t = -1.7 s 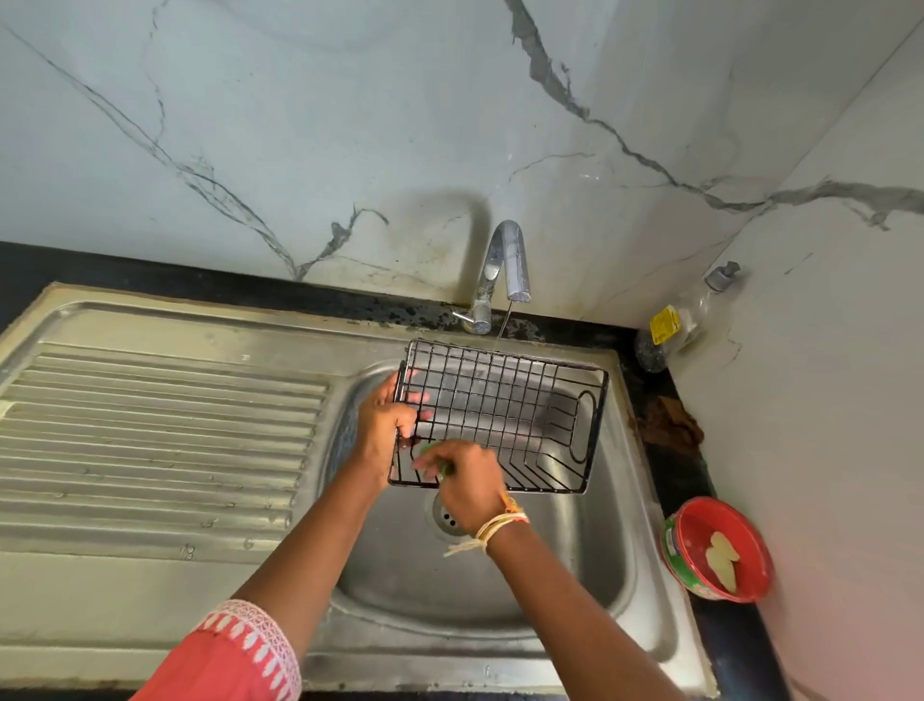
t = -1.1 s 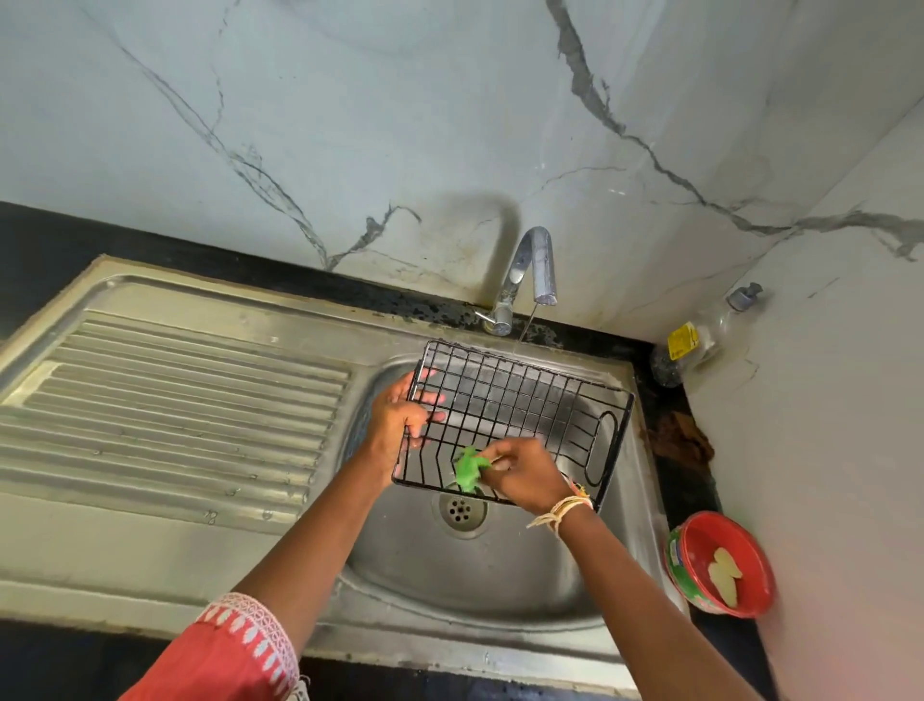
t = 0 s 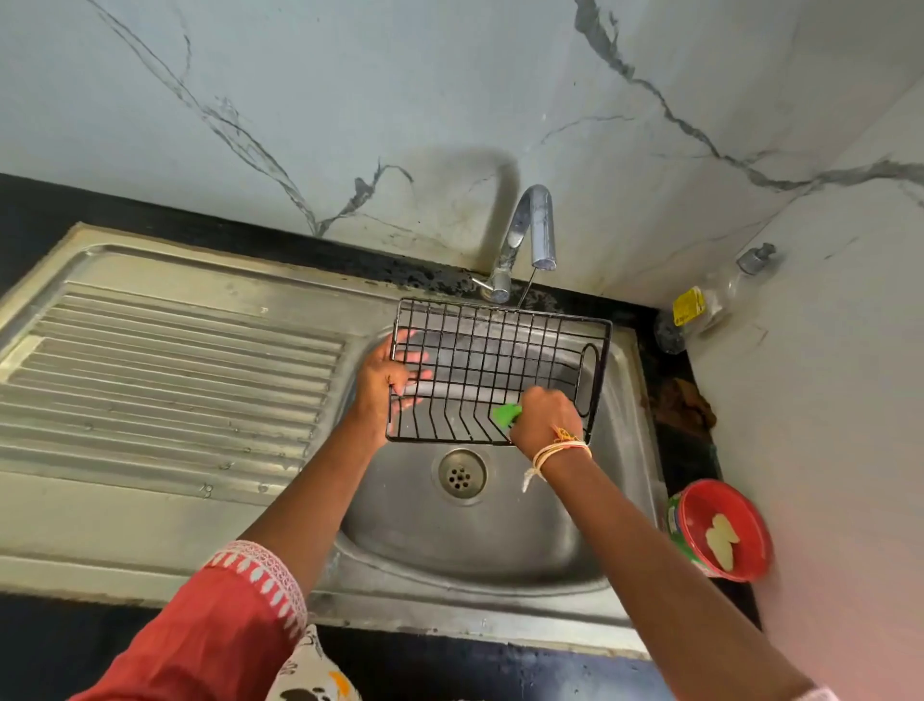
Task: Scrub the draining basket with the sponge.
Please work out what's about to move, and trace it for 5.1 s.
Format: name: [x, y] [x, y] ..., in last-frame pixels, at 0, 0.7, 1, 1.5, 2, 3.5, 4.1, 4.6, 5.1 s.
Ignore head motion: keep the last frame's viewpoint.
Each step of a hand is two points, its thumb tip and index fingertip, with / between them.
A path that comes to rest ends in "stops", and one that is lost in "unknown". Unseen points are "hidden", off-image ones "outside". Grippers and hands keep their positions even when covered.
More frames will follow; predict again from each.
black wire draining basket: [498, 374] [486, 380] [492, 380] [496, 366] [503, 381] [448, 346] [460, 341] [468, 350] [447, 349]
green sponge: [505, 416] [501, 426] [411, 442] [418, 425] [438, 403] [441, 452] [463, 440] [475, 419] [433, 439]
left hand: [408, 392]/[425, 341] [397, 399]/[413, 346] [409, 398]/[421, 344] [430, 388]/[430, 354] [424, 328]/[416, 336] [406, 364]/[416, 357] [425, 375]/[419, 340] [429, 378]/[422, 339] [419, 390]/[407, 348]
right hand: [520, 422]/[524, 409] [533, 434]/[521, 419] [449, 455]/[418, 431] [431, 439]/[412, 425] [454, 404]/[435, 385] [450, 445]/[427, 430] [476, 437]/[458, 424] [486, 424]/[466, 410] [452, 438]/[439, 425]

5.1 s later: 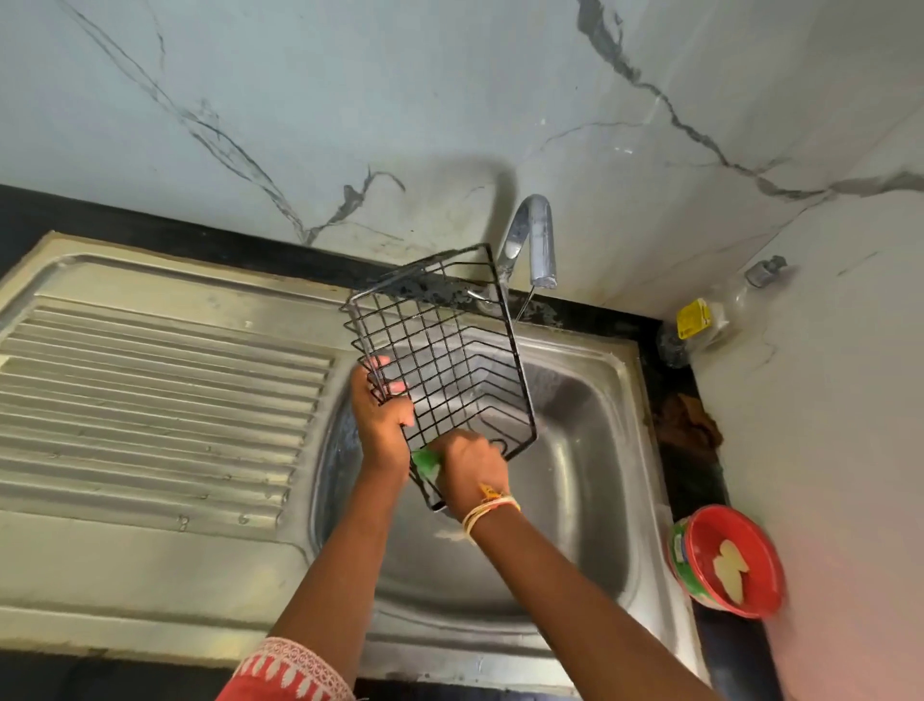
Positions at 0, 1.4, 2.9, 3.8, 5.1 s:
black wire draining basket: [440, 370] [444, 379] [514, 473] [589, 534] [572, 507]
green sponge: [426, 463] [481, 411] [492, 393] [760, 519] [715, 555]
left hand: [410, 414]/[398, 369] [410, 408]/[399, 383] [471, 468]/[482, 444] [546, 500]/[543, 490] [531, 495]/[527, 486]
right hand: [446, 462]/[432, 447] [498, 433]/[489, 412] [527, 424]/[507, 398] [760, 532]/[765, 515] [705, 564]/[730, 555]

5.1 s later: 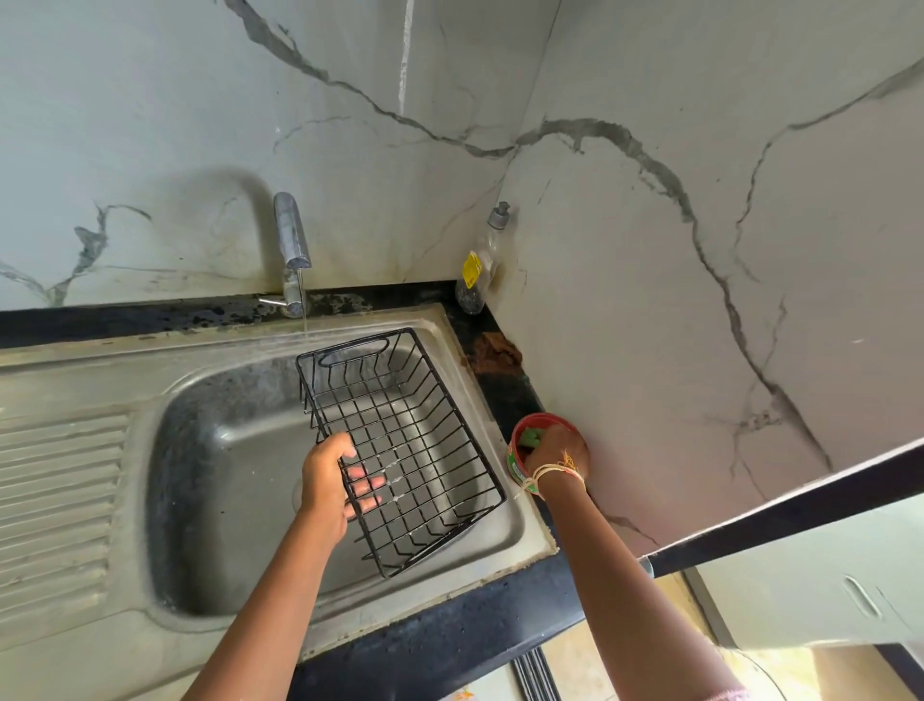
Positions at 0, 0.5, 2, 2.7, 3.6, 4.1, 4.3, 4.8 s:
black wire draining basket: [400, 448] [397, 446] [268, 415] [272, 390] [298, 437] [297, 435] [292, 434] [285, 434]
green sponge: [531, 441] [544, 447] [318, 485] [301, 404] [329, 421] [338, 396] [321, 502] [309, 493]
left hand: [357, 451]/[360, 448] [352, 450]/[353, 447] [269, 373]/[228, 364] [253, 361]/[220, 362] [295, 396]/[249, 383] [284, 395]/[248, 382] [275, 400]/[250, 399] [269, 402]/[242, 397]
right hand: [525, 451]/[542, 437] [529, 446]/[545, 439] [327, 469]/[325, 472] [315, 397]/[320, 396] [342, 461]/[342, 456] [354, 424]/[343, 412] [326, 509]/[334, 506] [325, 487]/[325, 483]

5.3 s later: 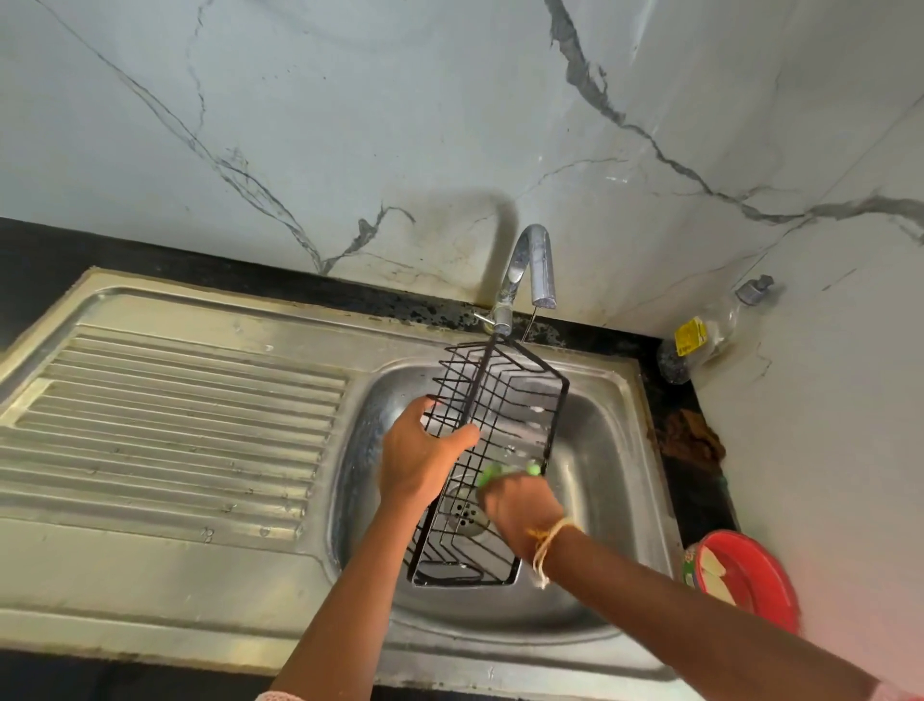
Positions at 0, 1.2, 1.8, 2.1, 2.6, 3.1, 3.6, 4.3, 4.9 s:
black wire draining basket: [485, 460] [497, 442] [505, 481] [497, 456] [494, 463] [483, 445] [452, 427] [439, 417] [426, 400]
green sponge: [498, 473] [506, 448] [443, 391] [441, 483] [424, 412] [428, 473] [406, 560] [446, 524] [480, 476]
left hand: [482, 427]/[443, 399] [448, 431]/[451, 406] [443, 474]/[464, 458] [446, 430]/[466, 442] [428, 421]/[462, 452] [420, 405]/[460, 429] [403, 418]/[427, 434] [405, 416]/[402, 405] [402, 407]/[393, 400]
right hand: [498, 506]/[499, 508] [517, 474]/[499, 455] [449, 409]/[439, 390] [443, 505]/[431, 481] [429, 426]/[425, 414] [428, 432]/[429, 433] [423, 558]/[402, 549] [501, 530]/[458, 512] [506, 507]/[473, 483]

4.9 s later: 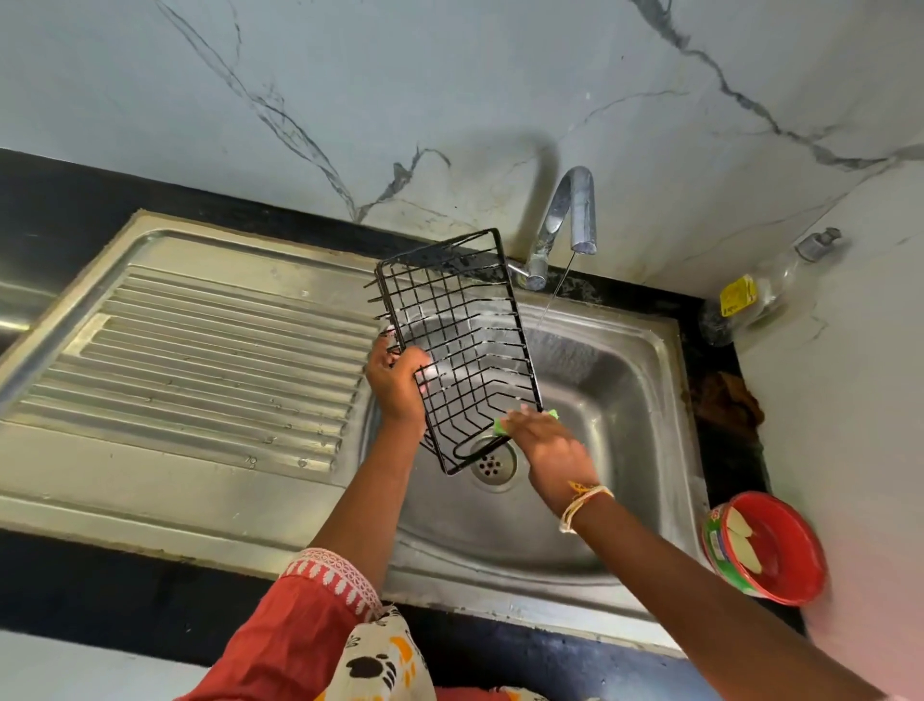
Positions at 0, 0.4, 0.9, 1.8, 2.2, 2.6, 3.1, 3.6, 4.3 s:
black wire draining basket: [458, 347] [461, 364] [472, 372] [477, 390] [478, 393] [499, 397] [499, 373] [494, 374] [506, 384]
green sponge: [508, 425] [504, 442] [481, 425] [436, 391] [439, 390] [442, 425] [516, 428] [466, 428] [517, 425]
left hand: [434, 353]/[425, 346] [442, 356]/[417, 359] [456, 339]/[432, 353] [429, 356]/[444, 371] [439, 368]/[446, 386] [466, 365]/[462, 373] [416, 333]/[438, 340] [414, 346]/[427, 342] [426, 354]/[446, 357]
right hand: [532, 456]/[500, 432] [525, 460]/[498, 451] [487, 495]/[461, 458] [445, 404]/[448, 396] [434, 410]/[434, 405] [449, 437]/[433, 437] [542, 438]/[512, 414] [530, 452]/[483, 424] [536, 433]/[515, 421]

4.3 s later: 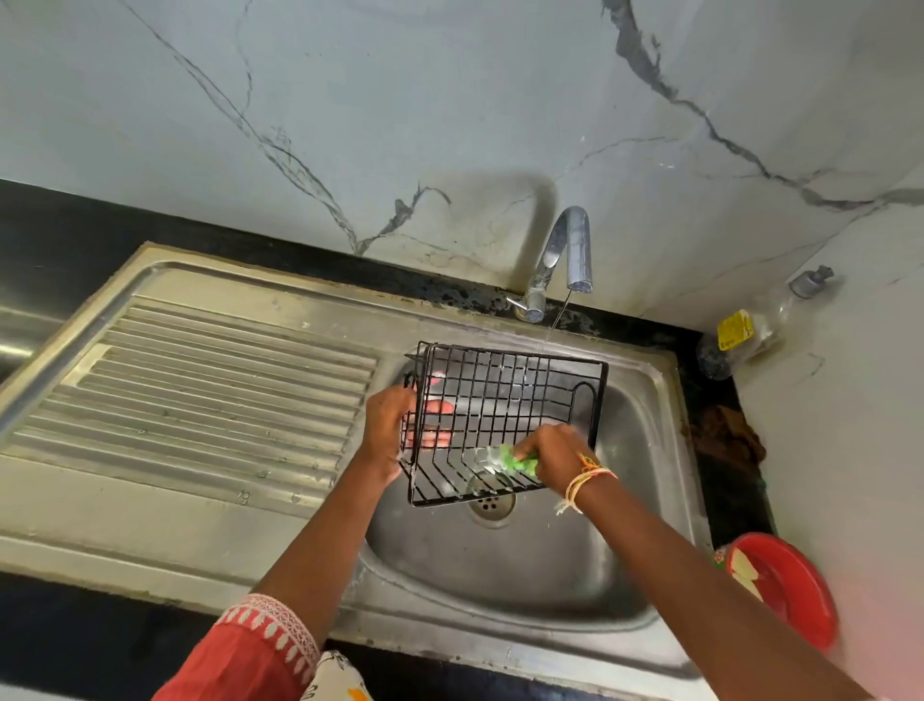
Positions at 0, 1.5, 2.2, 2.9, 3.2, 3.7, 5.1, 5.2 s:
black wire draining basket: [504, 419] [511, 409] [490, 399] [490, 392] [482, 390] [489, 389] [465, 366] [455, 361]
green sponge: [515, 460] [497, 463] [553, 448] [512, 443] [492, 448] [512, 452] [456, 481] [495, 450]
left hand: [423, 389]/[444, 391] [428, 386]/[440, 389] [410, 367]/[422, 370] [423, 378]/[420, 394] [420, 373]/[419, 384] [421, 355]/[431, 365] [421, 364]/[420, 345] [414, 366]/[413, 345]
right hand: [535, 468]/[513, 456] [546, 476]/[507, 457] [597, 478]/[553, 447] [542, 473]/[506, 443] [518, 463]/[483, 444] [509, 494]/[499, 467] [483, 487]/[469, 473] [515, 460]/[509, 451]

